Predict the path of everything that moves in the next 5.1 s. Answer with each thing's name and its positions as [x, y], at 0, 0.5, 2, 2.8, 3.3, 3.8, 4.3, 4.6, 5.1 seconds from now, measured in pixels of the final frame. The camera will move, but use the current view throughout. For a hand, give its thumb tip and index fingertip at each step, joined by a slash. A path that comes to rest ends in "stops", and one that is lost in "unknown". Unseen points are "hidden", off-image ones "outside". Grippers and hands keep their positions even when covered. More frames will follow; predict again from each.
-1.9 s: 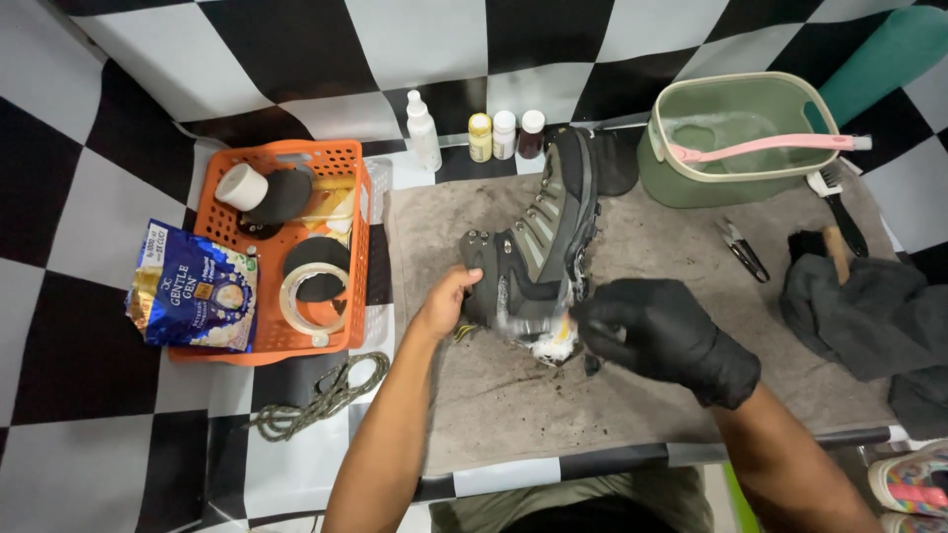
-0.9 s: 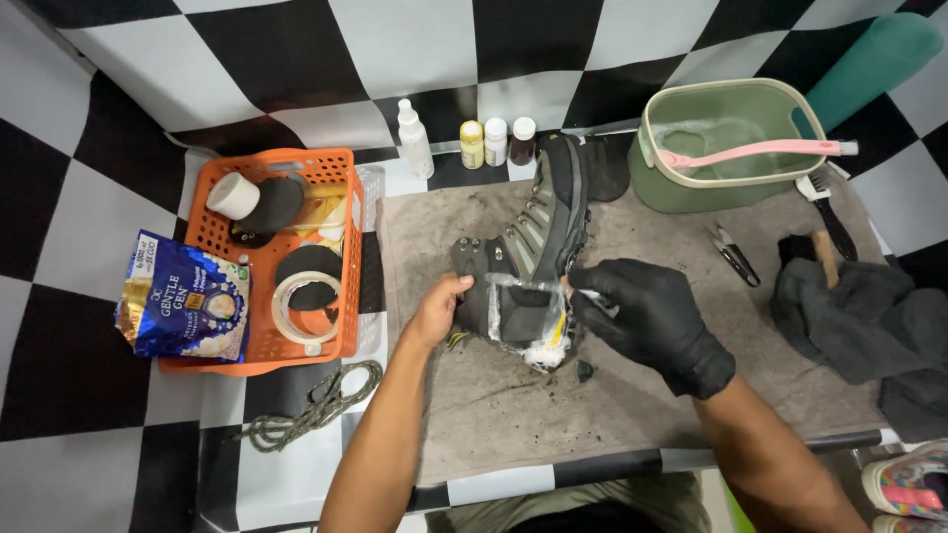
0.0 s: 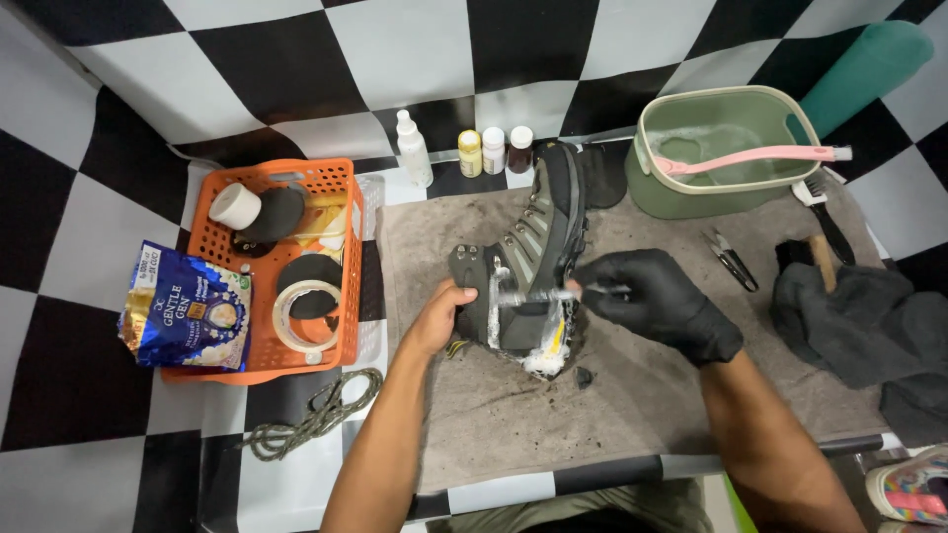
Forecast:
gray and black hiking boot: [530, 269] [523, 266] [529, 270] [543, 270] [552, 270] [553, 271] [571, 279] [576, 281] [586, 283]
clear-handled toothbrush: [560, 295] [664, 319] [661, 332] stops
left hand: [478, 294]/[494, 284] [469, 254]/[477, 256] [456, 245]/[460, 248] [501, 277]/[483, 221] [510, 274]/[498, 231] [509, 276]/[491, 230] [512, 295]/[497, 263] [521, 298]/[494, 269] [521, 323]/[508, 279]
right hand: [576, 291]/[569, 278] [690, 337]/[687, 319] [678, 339]/[692, 320] [678, 341]/[695, 318] [683, 338]/[703, 317] [679, 342]/[698, 320] [678, 350]/[688, 323] stops

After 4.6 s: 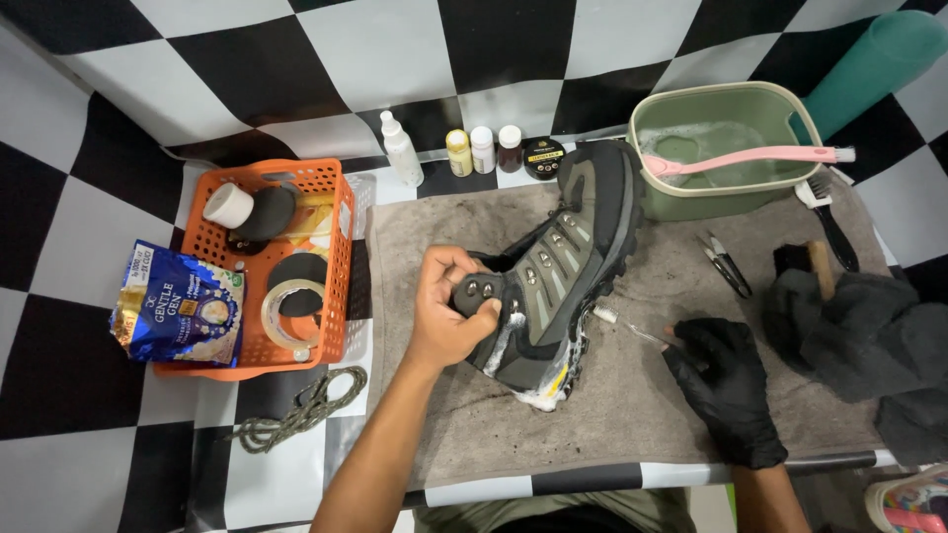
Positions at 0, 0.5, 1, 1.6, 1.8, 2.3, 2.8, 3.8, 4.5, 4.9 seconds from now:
gray and black hiking boot: [554, 283] [562, 286] [568, 291] [560, 287] [533, 280] [518, 290] stops
clear-handled toothbrush: [646, 335] [647, 335] [647, 336] [649, 337] [656, 332] [739, 153] [742, 165] [689, 208] [684, 208] [676, 213]
left hand: [496, 300]/[469, 270] [493, 326]/[481, 281] [500, 320]/[479, 301] [496, 316]/[466, 292] [485, 288]/[453, 257] [467, 293]/[471, 272] [471, 326]/[480, 255] [474, 327]/[492, 250] stops
right hand: [661, 348]/[675, 321] [663, 351]/[674, 325] [673, 349]/[673, 329] [665, 348]/[673, 328] [665, 348]/[675, 325] [747, 152]/[753, 137] [744, 168]/[753, 169] [689, 223]/[710, 220] [705, 221]/[708, 218] [693, 224]/[698, 220]

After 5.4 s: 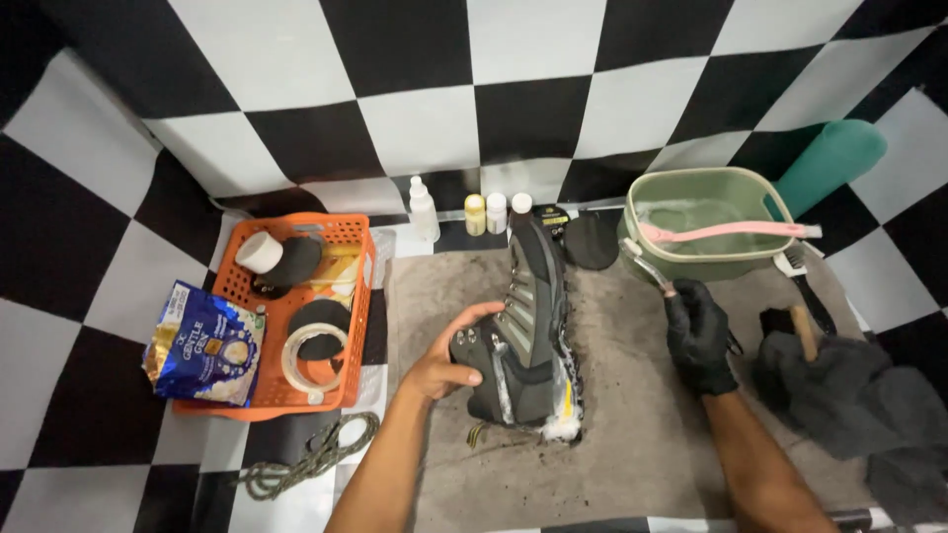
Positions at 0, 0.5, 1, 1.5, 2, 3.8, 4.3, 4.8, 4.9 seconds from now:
clear-handled toothbrush: [658, 277] [647, 288] [566, 377] [559, 386] [640, 292] [608, 336] stops
left hand: [481, 381]/[498, 305] [483, 377]/[498, 295] [485, 377]/[496, 292] [486, 375]/[498, 291] [485, 375]/[499, 291] [465, 360]/[501, 292] stops
right hand: [674, 285]/[674, 281] [661, 302]/[666, 293] [586, 375]/[582, 363] [582, 377]/[575, 360] [651, 309]/[656, 294] unknown

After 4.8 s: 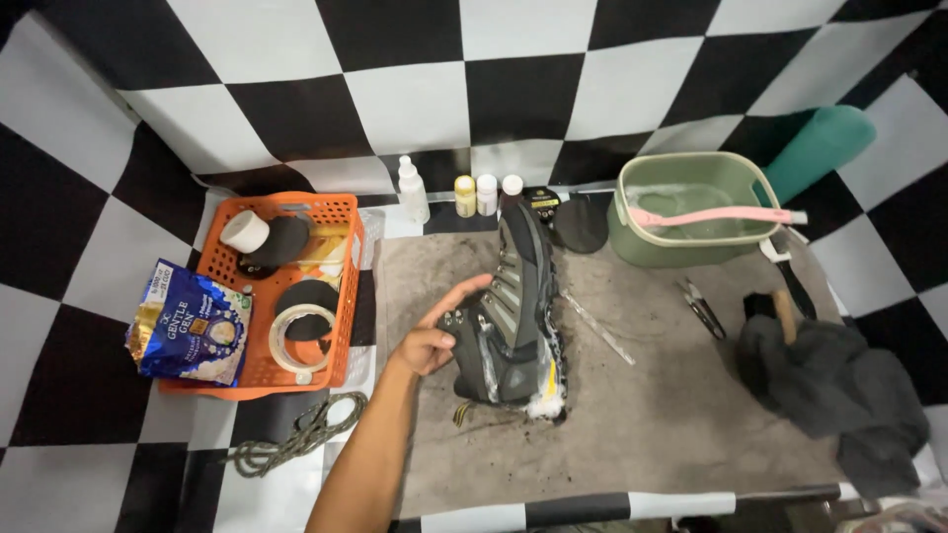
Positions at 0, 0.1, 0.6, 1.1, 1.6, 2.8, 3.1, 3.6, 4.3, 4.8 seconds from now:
gray and black hiking boot: [512, 315] [512, 317] [512, 318] [513, 318] [513, 318] [506, 307] stops
clear-handled toothbrush: [598, 329] [598, 329] [598, 329] [644, 277] [678, 201] [529, 310] [516, 353] [519, 327] [515, 359] [516, 359]
left hand: [450, 345]/[486, 277] [451, 346]/[486, 277] [455, 353]/[485, 276] [469, 364]/[486, 274] [469, 364]/[486, 275] [452, 319]/[468, 240] [440, 323]/[475, 252] [441, 326]/[477, 257] stops

